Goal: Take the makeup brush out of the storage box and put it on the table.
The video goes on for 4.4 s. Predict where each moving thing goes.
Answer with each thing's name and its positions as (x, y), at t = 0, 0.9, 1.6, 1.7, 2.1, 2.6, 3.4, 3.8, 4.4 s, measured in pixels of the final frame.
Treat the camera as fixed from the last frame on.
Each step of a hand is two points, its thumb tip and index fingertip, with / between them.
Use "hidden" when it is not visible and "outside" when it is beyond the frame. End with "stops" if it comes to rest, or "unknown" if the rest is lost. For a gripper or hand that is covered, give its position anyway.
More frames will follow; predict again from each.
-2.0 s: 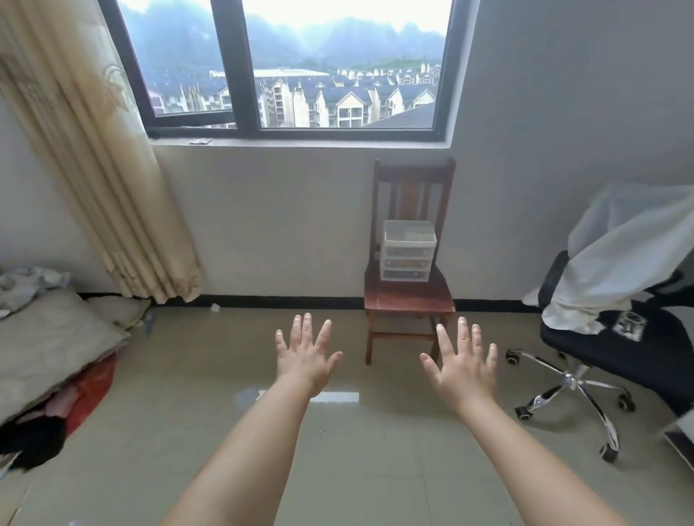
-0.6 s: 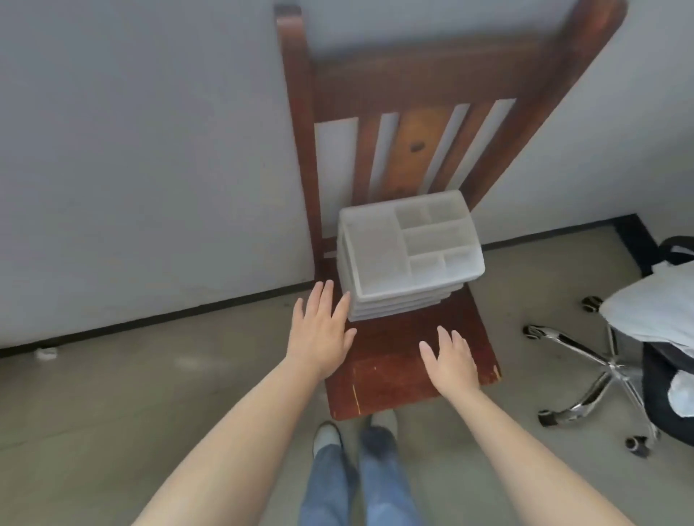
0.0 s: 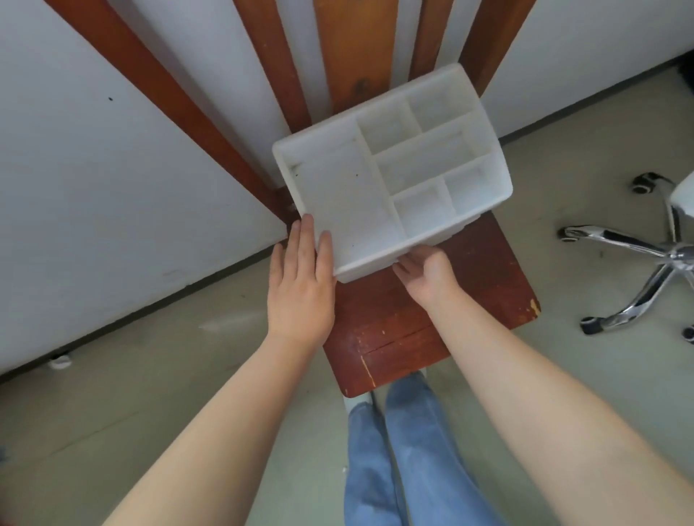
clear plastic drawer: (410, 256) (416, 289) (415, 291) (414, 290) (409, 289) (412, 285) (412, 285) (416, 287) (420, 284)
bunch of pink, gold and black cosmetic pens: hidden (424, 283) (402, 287) (405, 288) (430, 293) (496, 332) (448, 316) (444, 354) (441, 351)
bunch of yellow makeup brushes and red and black pencils: hidden (405, 319) (405, 319) (405, 319) (405, 319) (462, 308) (467, 286) (461, 288) (477, 277)
left hand: (322, 291)/(314, 246) (351, 327)/(345, 333) (348, 328)/(344, 333) (347, 328)/(343, 332) (348, 329)/(343, 332) (399, 309)/(394, 291) (400, 306)/(399, 294) (391, 300)/(395, 289) (396, 280)/(409, 263)
right hand: (403, 251)/(402, 237) (441, 319)/(440, 318) (411, 289)/(396, 273) (416, 285)/(401, 276) (444, 303)/(436, 298) (462, 329)/(481, 321) (450, 339)/(446, 326) (466, 373)/(461, 355) (460, 351)/(452, 344)

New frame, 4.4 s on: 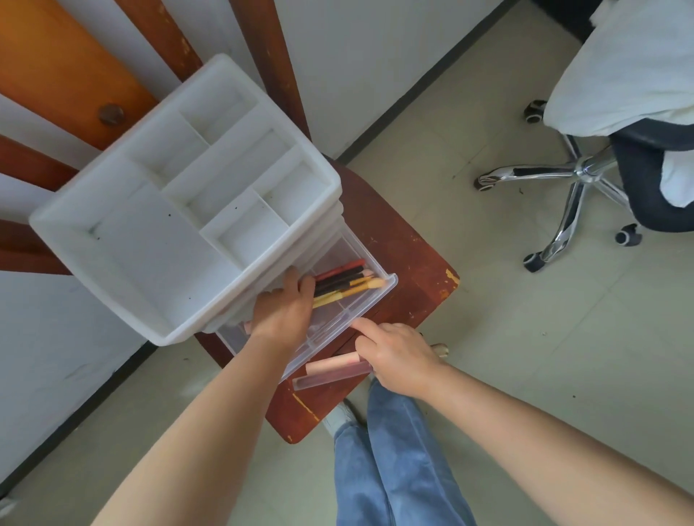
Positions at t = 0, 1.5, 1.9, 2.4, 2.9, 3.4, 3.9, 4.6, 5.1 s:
clear plastic drawer: (311, 303) (305, 267) stops
bunch of pink, gold and black cosmetic pens: (358, 367) (345, 339) (599, 464) hidden hidden hidden hidden hidden hidden
bunch of yellow makeup brushes and red and black pencils: (327, 290) (81, 514) hidden hidden hidden hidden hidden hidden hidden
left hand: (292, 305)/(302, 280) (210, 401)/(201, 392) (336, 346)/(338, 313) unknown
right hand: (380, 358)/(369, 353) (368, 330)/(353, 318) outside/(682, 521) unknown

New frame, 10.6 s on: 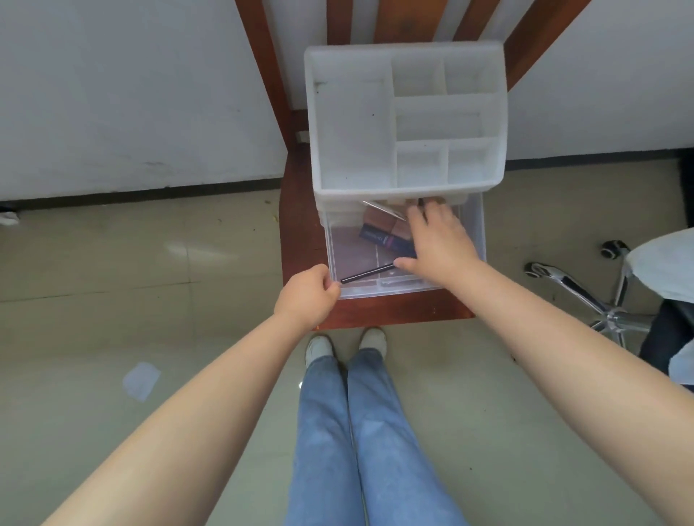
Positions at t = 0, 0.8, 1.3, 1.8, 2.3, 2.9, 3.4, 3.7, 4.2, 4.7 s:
pink tube and thin silver tool: (388, 219) (379, 238) (433, 311) (434, 295) (436, 288) stops
bunch of dark blue tubes and thin brushes: (380, 247) (380, 247) (380, 247) (413, 256) (432, 246) (423, 236) (431, 242) (440, 244) (436, 237) (444, 228)
left hand: (331, 280)/(323, 290) (330, 273)/(323, 286) (325, 273)/(316, 273) (356, 251)/(364, 239) (392, 255)/(441, 234) (388, 247)/(398, 222) (404, 246)/(402, 236) (409, 251)/(402, 241) (398, 245)/(418, 227) (417, 235)/(441, 229)
right hand: (394, 261)/(408, 211) (391, 249)/(388, 226) (439, 319)/(437, 293) (443, 300)/(446, 284) (441, 284)/(444, 274) (447, 286)/(445, 274) (453, 292)/(442, 274) (449, 287)/(443, 274) stops

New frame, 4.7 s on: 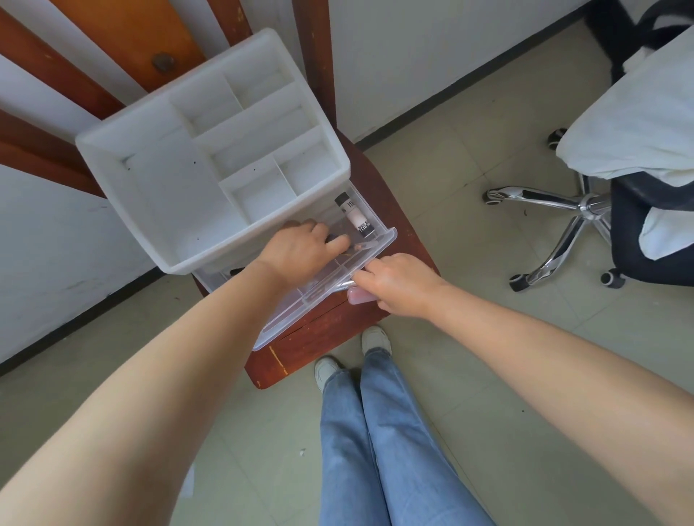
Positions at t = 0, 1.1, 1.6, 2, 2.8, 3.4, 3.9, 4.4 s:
clear plastic drawer: (304, 268) (299, 266) (249, 260) (252, 266) hidden hidden hidden hidden
pink tube and thin silver tool: (358, 292) (334, 303) (274, 260) (352, 247) outside outside hidden hidden
bunch of dark blue tubes and thin brushes: (304, 249) (288, 258) (194, 354) (275, 298) outside outside hidden hidden
left hand: (314, 250)/(336, 231) (260, 267)/(278, 236) (177, 377)/(185, 342) (240, 318)/(256, 273) outside outside unknown
right hand: (371, 285)/(362, 275) (352, 305)/(315, 273) (291, 272)/(275, 249) (377, 265)/(364, 239) outside outside unknown

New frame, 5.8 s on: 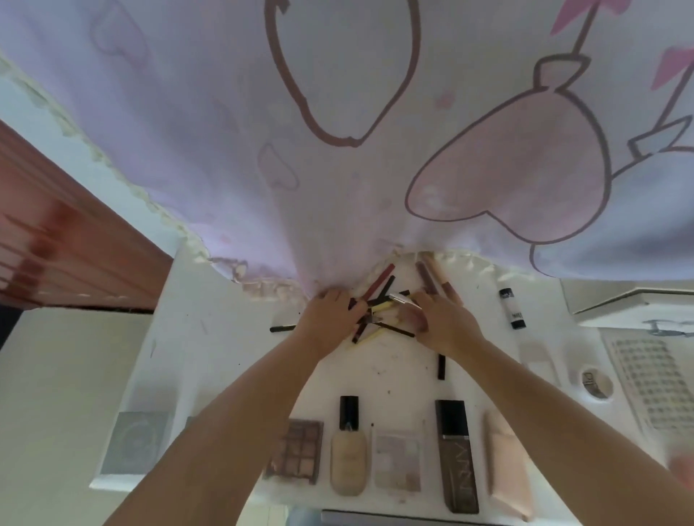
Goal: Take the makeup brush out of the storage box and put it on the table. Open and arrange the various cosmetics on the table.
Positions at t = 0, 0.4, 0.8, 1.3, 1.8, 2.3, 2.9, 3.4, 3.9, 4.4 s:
pink tube and thin silver tool: (411, 310) (409, 293) (427, 311) (427, 311) (427, 311) (427, 311) hidden hidden hidden hidden
bunch of dark blue tubes and thin brushes: (349, 312) (350, 302) (336, 302) stops
square silver compact: (137, 441) (137, 441) (137, 441) (137, 441) (137, 438) outside hidden hidden hidden hidden
left hand: (352, 319)/(357, 295) (350, 330)/(355, 299) (256, 394)/(267, 359) (97, 500)/(108, 454) outside/(58, 487) outside unknown
right hand: (411, 316)/(413, 297) (413, 329)/(405, 302) (343, 398)/(348, 368) (175, 492)/(179, 451) (141, 467)/(140, 451) outside unknown

